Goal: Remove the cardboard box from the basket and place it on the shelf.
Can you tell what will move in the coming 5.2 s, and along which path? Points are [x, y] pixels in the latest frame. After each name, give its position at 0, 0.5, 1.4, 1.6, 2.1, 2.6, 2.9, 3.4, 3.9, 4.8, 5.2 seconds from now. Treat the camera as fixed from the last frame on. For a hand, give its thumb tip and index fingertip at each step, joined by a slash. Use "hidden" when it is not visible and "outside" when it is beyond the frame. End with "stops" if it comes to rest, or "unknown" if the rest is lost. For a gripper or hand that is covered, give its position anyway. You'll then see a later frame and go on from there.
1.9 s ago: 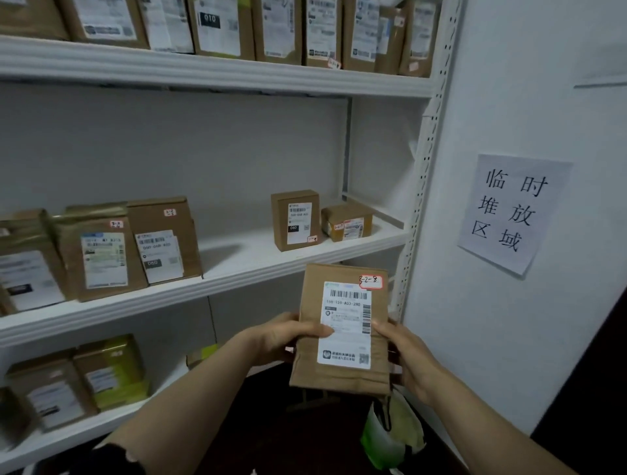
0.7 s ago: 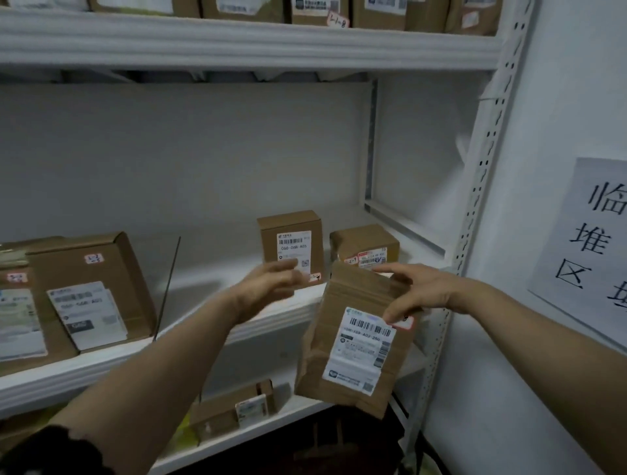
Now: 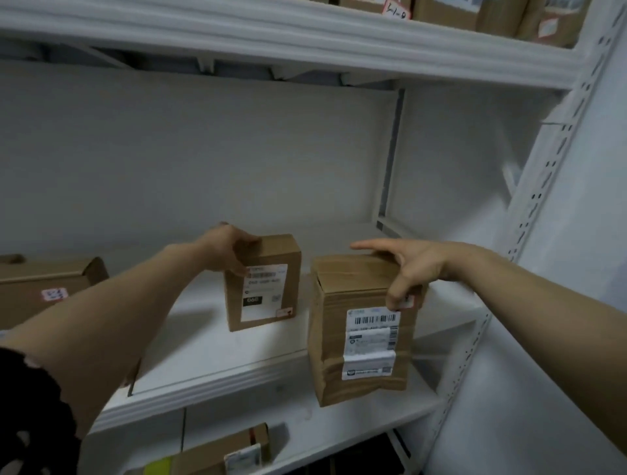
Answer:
large creased cardboard box: [362, 328] [320, 285] [326, 278] [326, 279] stops
upright cardboard box with 060 label: [263, 282] [212, 298] [247, 296] [250, 297] [242, 304] stops
left hand: [249, 273]/[256, 235] [188, 286]/[199, 249] [223, 287]/[229, 247] [235, 281]/[231, 228] [419, 453]/[437, 390] unknown
right hand: [387, 306]/[347, 247] [339, 271]/[303, 229] [330, 268]/[317, 219] [342, 276]/[339, 218] outside/[505, 430] unknown

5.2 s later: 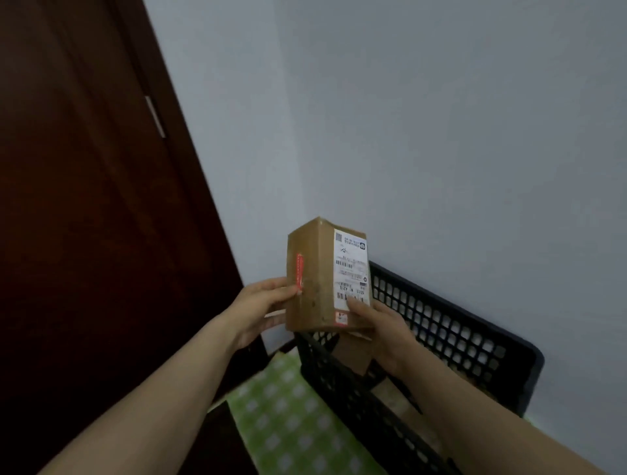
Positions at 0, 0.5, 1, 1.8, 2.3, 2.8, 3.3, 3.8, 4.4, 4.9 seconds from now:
cardboard box with blue-marked label and red sticker: [328, 276] [165, 298] [53, 331] outside outside outside hidden hidden hidden hidden
left hand: [300, 286]/[303, 286] [142, 346]/[165, 317] outside outside outside outside unknown
right hand: [345, 304]/[341, 300] [202, 298]/[211, 295] [102, 309]/[117, 301] outside/[2, 317] outside outside unknown

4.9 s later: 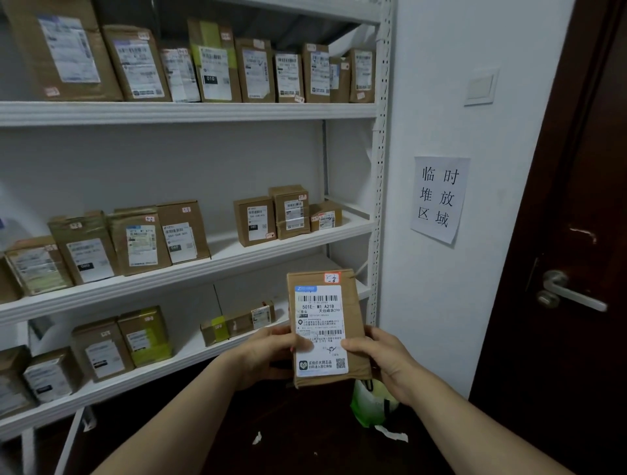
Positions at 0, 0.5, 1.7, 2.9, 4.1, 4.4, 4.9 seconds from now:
cardboard box with blue-marked label and red sticker: [327, 327] [302, 338] [225, 230] [227, 228] [221, 225] stops
left hand: [311, 350]/[313, 337] [286, 365]/[292, 327] [177, 220]/[175, 193] [176, 216]/[184, 193] [180, 218]/[180, 192] [191, 214]/[191, 188] [257, 266]/[270, 247]
right hand: [339, 346]/[342, 329] [327, 311]/[339, 270] [233, 223]/[214, 203] [233, 217]/[215, 206] [220, 222]/[210, 199] [223, 218]/[221, 191] [277, 276]/[293, 250]

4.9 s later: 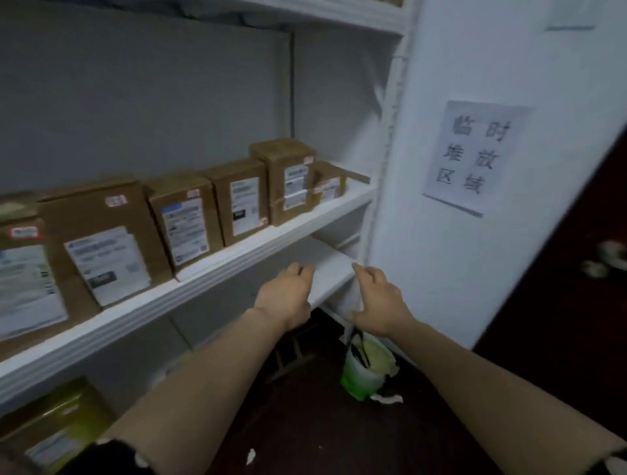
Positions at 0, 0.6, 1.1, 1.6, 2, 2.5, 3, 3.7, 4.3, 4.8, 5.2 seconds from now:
left hand: [302, 298]/[312, 258] outside unknown
right hand: [344, 312]/[354, 261] outside unknown

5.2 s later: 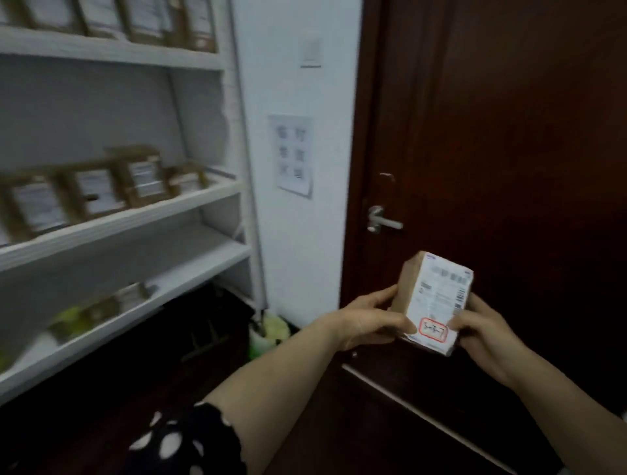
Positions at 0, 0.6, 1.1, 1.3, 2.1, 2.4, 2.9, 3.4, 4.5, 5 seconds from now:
small cardboard box with white label face: [433, 302] [176, 361] [10, 382] outside outside [25, 376] [152, 297] [173, 274] stops
left hand: [414, 334]/[403, 290] [120, 413]/[140, 363] outside outside outside outside [80, 324]/[69, 315] [114, 290]/[114, 282] [135, 269]/[132, 255] [191, 259]/[197, 250]
right hand: [444, 326]/[436, 288] [160, 354]/[160, 334] outside outside outside outside/[33, 328] [138, 290]/[150, 266] [169, 265]/[155, 248] [180, 261]/[173, 241] [221, 266]/[235, 254]

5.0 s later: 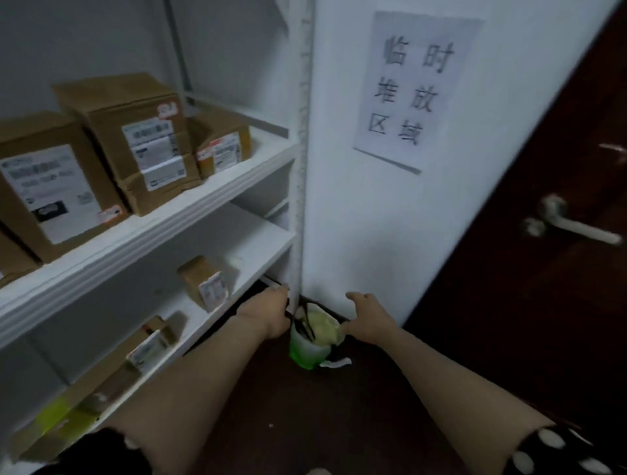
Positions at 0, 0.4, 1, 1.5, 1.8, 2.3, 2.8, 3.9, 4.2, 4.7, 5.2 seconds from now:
left hand: [287, 316]/[284, 289] [482, 426]/[485, 370] unknown
right hand: [340, 325]/[348, 290] outside/[574, 457] unknown

